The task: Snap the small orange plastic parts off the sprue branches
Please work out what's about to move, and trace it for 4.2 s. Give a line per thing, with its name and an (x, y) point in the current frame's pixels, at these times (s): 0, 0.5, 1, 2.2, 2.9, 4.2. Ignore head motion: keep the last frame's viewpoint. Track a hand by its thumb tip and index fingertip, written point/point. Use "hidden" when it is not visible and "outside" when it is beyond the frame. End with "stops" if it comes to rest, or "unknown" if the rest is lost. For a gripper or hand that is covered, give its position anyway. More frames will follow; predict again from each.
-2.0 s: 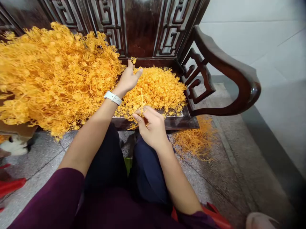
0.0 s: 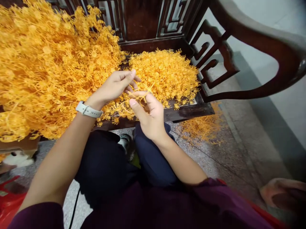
orange plastic sprue branch: (133, 103) (155, 92) (152, 96) (140, 111) (148, 104) (151, 106)
left hand: (140, 71)/(140, 84) (148, 92)/(153, 85) (151, 87)/(149, 81) (154, 93)/(150, 88) (160, 83)/(152, 82) (159, 80)/(149, 78)
right hand: (131, 99)/(132, 96) (163, 84)/(164, 83) (172, 84)/(175, 83) (145, 97)/(143, 100) (158, 89)/(158, 94) (152, 91)/(152, 96)

